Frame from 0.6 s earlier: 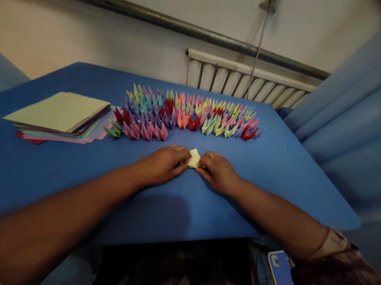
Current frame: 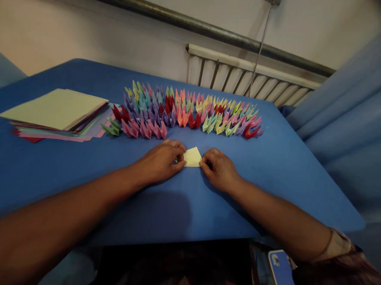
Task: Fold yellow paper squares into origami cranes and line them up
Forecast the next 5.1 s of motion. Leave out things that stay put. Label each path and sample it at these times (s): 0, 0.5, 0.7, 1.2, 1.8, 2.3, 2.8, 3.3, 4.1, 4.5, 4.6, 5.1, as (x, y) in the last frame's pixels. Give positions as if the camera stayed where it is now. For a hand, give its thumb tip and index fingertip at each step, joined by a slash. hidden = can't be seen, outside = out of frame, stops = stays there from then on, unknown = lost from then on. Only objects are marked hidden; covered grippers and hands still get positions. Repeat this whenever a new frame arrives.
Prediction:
left hand: (186, 161)/(184, 163) (185, 162)/(188, 161) (185, 167)/(186, 169) (186, 165)/(187, 169) (196, 180)/(195, 166) (187, 171)/(193, 164) (186, 163)/(185, 165) (183, 161)/(184, 163) (183, 164)/(185, 165) (185, 156)/(184, 160) (186, 157)/(185, 161) (191, 164)/(189, 164)
right hand: (201, 163)/(203, 166) (203, 170)/(196, 166) (206, 175)/(197, 169) (192, 151)/(187, 143) (203, 166)/(202, 163) (200, 169)/(193, 165) (196, 160)/(199, 163) (197, 160)/(192, 153) (196, 162)/(190, 157) (197, 165)/(195, 158) (199, 167)/(198, 161) (203, 164)/(195, 162)

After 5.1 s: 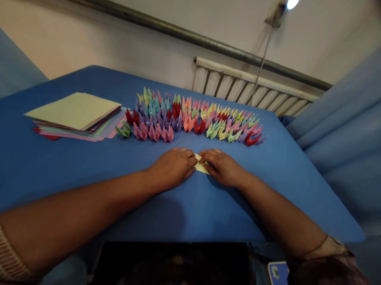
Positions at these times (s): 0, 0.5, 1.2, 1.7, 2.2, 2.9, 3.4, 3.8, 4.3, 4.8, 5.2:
folded yellow origami paper: (199, 164) (195, 164) (195, 162) (196, 163) (195, 163) (194, 163) (195, 163) (194, 163) (194, 163) (193, 163) (190, 164)
left hand: (195, 167)/(193, 167) (192, 166)/(193, 164) (194, 167)/(190, 167) (193, 164)/(193, 164) (191, 157)/(187, 160) (188, 165)/(192, 164) (188, 169)/(194, 162) (191, 172)/(197, 161) (189, 163)/(190, 163) (189, 160)/(192, 151) (187, 161)/(196, 145)
right hand: (206, 167)/(199, 165) (200, 170)/(195, 161) (197, 170)/(196, 162) (198, 163)/(197, 164) (201, 158)/(202, 161) (204, 168)/(196, 162) (204, 168)/(197, 162) (205, 170)/(197, 164) (201, 160)/(203, 158) (196, 162)/(200, 156) (195, 160)/(198, 151)

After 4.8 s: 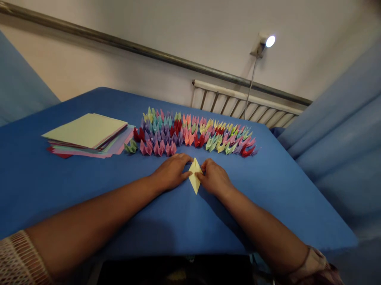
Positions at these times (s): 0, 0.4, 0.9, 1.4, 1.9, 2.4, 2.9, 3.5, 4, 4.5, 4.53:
folded yellow origami paper: (195, 175) (193, 176) (196, 178) (198, 175) (200, 162) (199, 166) (197, 164) (199, 170) (194, 158) (199, 161) (199, 161)
left hand: (192, 173)/(194, 164) (190, 173)/(197, 158) (195, 171)/(196, 168) (198, 173)/(193, 175) (200, 166)/(193, 169) (202, 176)/(201, 171) (200, 165)/(197, 171) (201, 165)/(195, 174) (197, 160)/(194, 164) (200, 170)/(196, 152) (199, 169)/(195, 149)
right hand: (198, 174)/(202, 168) (197, 172)/(200, 164) (199, 169)/(199, 170) (197, 171)/(199, 176) (199, 166)/(199, 163) (202, 162)/(205, 165) (202, 165)/(203, 166) (202, 165)/(204, 173) (199, 167)/(200, 166) (206, 157)/(203, 169) (206, 157)/(202, 169)

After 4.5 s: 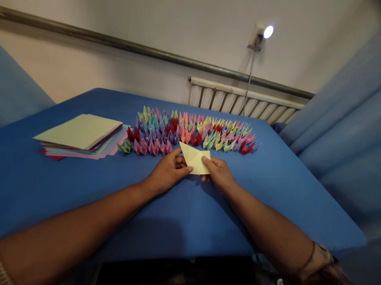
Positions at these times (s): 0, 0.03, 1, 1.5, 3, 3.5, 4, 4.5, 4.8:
folded yellow origami paper: (195, 160) (195, 160) (192, 157) (192, 156) (193, 159) (192, 159) (193, 163) (191, 175) (193, 176)
left hand: (196, 169)/(193, 151) (195, 168)/(192, 148) (190, 160)/(191, 148) (188, 157)/(190, 149) (192, 166)/(196, 156) (191, 159)/(196, 152) (192, 165)/(191, 144) (188, 171)/(191, 168) (187, 173)/(189, 171)
right hand: (202, 156)/(199, 169) (202, 156)/(199, 169) (206, 154)/(195, 165) (205, 158)/(196, 165) (205, 155)/(196, 170) (200, 160)/(198, 157) (193, 168)/(194, 155) (196, 178)/(186, 165) (200, 181)/(191, 168)

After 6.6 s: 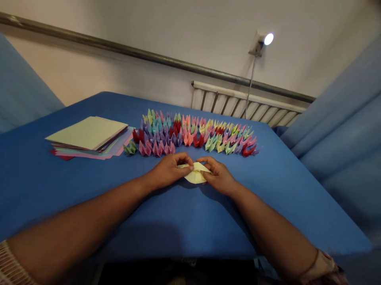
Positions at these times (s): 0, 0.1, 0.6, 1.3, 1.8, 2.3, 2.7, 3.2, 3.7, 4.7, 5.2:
folded yellow origami paper: (196, 173) (195, 174) (199, 174) (196, 165) (189, 173) (192, 168) (193, 169) (193, 168) (196, 167) (197, 162) (193, 163)
left hand: (195, 169)/(194, 169) (195, 170)/(194, 168) (193, 171)/(195, 164) (193, 156)/(192, 152) (197, 160)/(193, 157) (198, 170)/(193, 167) (193, 164)/(191, 164) (191, 162)/(190, 162) (197, 166)/(192, 164) (194, 165)/(193, 155) (186, 159)/(186, 160)
right hand: (202, 175)/(195, 163) (198, 177)/(195, 165) (199, 165)/(203, 171) (203, 160)/(205, 166) (195, 170)/(197, 173) (196, 167)/(200, 168) (196, 166)/(199, 166) (193, 167)/(196, 168) (199, 161)/(198, 166) (203, 160)/(199, 162) (200, 162)/(195, 164)

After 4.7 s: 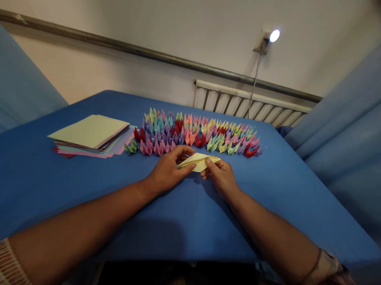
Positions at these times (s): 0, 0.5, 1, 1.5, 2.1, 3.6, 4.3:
folded yellow origami paper: (198, 162) (194, 163) (199, 160) (196, 167) (196, 168) (195, 172) (192, 172)
left hand: (196, 165)/(194, 154) (188, 159)/(187, 160) (190, 157)/(190, 158) (198, 162)/(193, 161) (199, 167)/(196, 160) (198, 165)/(197, 163) (199, 170)/(196, 168)
right hand: (205, 160)/(201, 162) (201, 163)/(197, 164) (206, 160)/(203, 161) (206, 161)/(203, 164) (208, 161)/(209, 157) (203, 163)/(205, 165) (207, 160)/(205, 163)

